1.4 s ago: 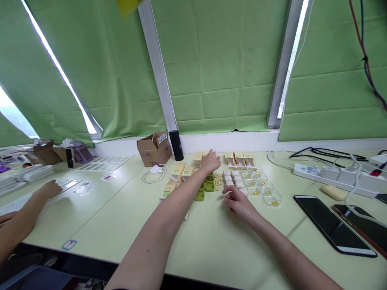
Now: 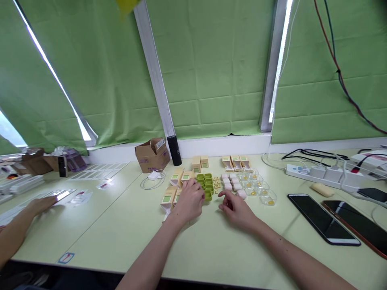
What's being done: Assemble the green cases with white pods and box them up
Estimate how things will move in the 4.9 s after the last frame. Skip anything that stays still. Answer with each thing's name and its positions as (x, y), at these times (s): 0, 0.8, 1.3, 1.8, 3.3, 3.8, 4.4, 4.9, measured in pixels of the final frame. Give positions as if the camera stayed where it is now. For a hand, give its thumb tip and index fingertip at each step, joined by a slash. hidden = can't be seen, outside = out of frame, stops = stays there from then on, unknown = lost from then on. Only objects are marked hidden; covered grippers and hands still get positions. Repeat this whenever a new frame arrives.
green plastic case: (207, 194) (221, 191) (221, 192) (223, 191) (223, 190) (224, 193) (223, 196) (218, 191)
left hand: (201, 198)/(204, 201) (216, 197)/(221, 197) (217, 197)/(219, 186) (220, 197)/(220, 187) (222, 195)/(220, 196) (221, 199)/(219, 187) (221, 203)/(226, 188) (218, 197)/(217, 184)
right hand: (221, 206)/(219, 199) (223, 200)/(223, 187) (224, 199)/(225, 189) (224, 197)/(225, 186) (226, 193)/(224, 185) (226, 194)/(222, 187) (223, 195)/(221, 190) (225, 193)/(224, 188)

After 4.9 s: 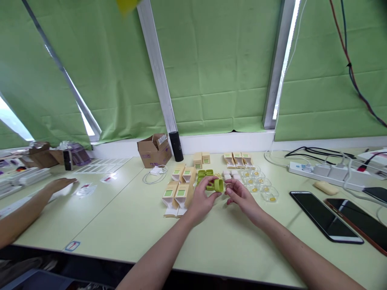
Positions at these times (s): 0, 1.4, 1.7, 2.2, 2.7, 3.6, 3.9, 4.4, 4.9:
green plastic case: (219, 186) (209, 177) (209, 178) (217, 182) (220, 185) (222, 189) stops
small yellow wind-up key: hidden hidden (221, 190) (231, 186) (232, 183) (229, 186) (228, 189) stops
left hand: (219, 193)/(218, 179) (213, 184)/(205, 173) (213, 185)/(205, 173) (217, 190)/(213, 177) (220, 192)/(217, 179) (223, 197)/(221, 183) (224, 199)/(223, 185) stops
right hand: (226, 188)/(225, 183) (223, 188)/(220, 189) (222, 190)/(224, 193) (231, 183)/(237, 184) (232, 181)/(232, 182) (230, 188)/(227, 186) (232, 192)/(227, 191) (231, 191)/(227, 192) (230, 191)/(226, 195)

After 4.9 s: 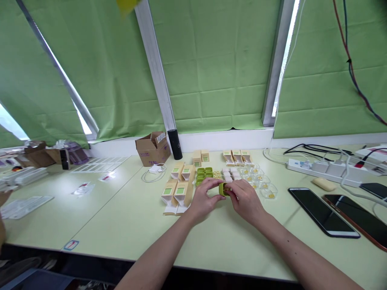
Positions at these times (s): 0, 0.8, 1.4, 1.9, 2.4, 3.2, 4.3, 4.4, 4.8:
small yellow wind-up key: (227, 189) (225, 189) hidden hidden (219, 187) stops
left hand: (225, 197)/(225, 183) (225, 197)/(225, 182) (223, 194)/(221, 179) (218, 187)/(219, 183) (219, 186)/(218, 190) (220, 185)/(217, 189) stops
right hand: (229, 189)/(225, 192) (228, 190)/(222, 189) (227, 192)/(221, 178) (228, 190)/(225, 179) stops

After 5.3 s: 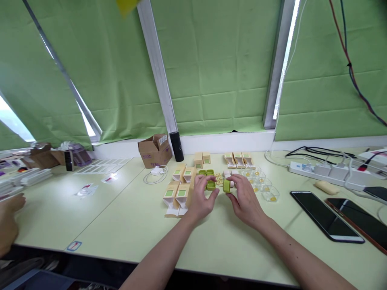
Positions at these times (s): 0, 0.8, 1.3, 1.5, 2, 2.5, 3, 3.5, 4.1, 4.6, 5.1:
left hand: (218, 188)/(217, 180) (221, 192)/(222, 179) (222, 193)/(223, 179) (222, 192)/(222, 179) (221, 192)/(223, 180) (221, 192)/(222, 180) (221, 192)/(222, 179) (223, 191)/(222, 179) (218, 182)/(216, 190) (219, 184)/(217, 195) (222, 195)/(222, 178)
right hand: (230, 192)/(226, 181) (229, 192)/(226, 184) (229, 193)/(222, 187) (229, 193)/(222, 187) (229, 193)/(221, 187) (229, 193)/(221, 189) (229, 193)/(221, 188) (228, 192)/(222, 183) stops

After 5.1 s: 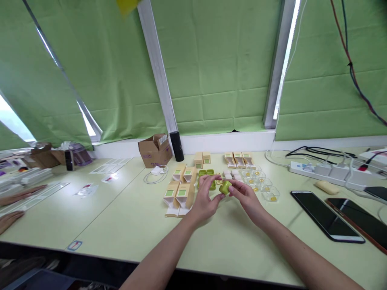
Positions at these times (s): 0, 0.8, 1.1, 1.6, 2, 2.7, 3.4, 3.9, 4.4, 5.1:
green plastic case: (226, 188) (212, 177) (212, 177) (213, 178) (213, 178) (217, 181) (217, 183) (219, 184) (220, 186) (221, 187)
white pod: hidden (242, 189) (241, 190) (241, 191) (233, 182) (233, 181) (233, 182) (229, 184) (227, 186) (228, 187)
left hand: (222, 195)/(222, 178) (215, 183)/(210, 171) (216, 183)/(210, 171) (216, 183)/(211, 171) (216, 184)/(210, 172) (219, 186)/(215, 174) (219, 186)/(217, 176) (220, 186)/(219, 177) (224, 188)/(221, 180) (224, 189)/(221, 181)
right hand: (228, 186)/(223, 182) (246, 189)/(240, 185) (249, 191)/(241, 186) (246, 191)/(243, 189) (235, 180)/(231, 179) (235, 183)/(232, 177) (232, 186)/(234, 175) (230, 184)/(228, 178) (227, 186)/(227, 183) (226, 186)/(225, 185)

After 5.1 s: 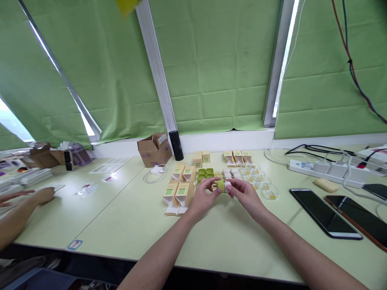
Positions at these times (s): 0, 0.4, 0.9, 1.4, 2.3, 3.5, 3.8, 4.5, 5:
right hand: (225, 184)/(224, 184) (224, 185)/(223, 181) (221, 179)/(222, 179) (222, 180)/(223, 183) (224, 190)/(218, 180) (227, 190)/(217, 182) (226, 191)/(217, 180) stops

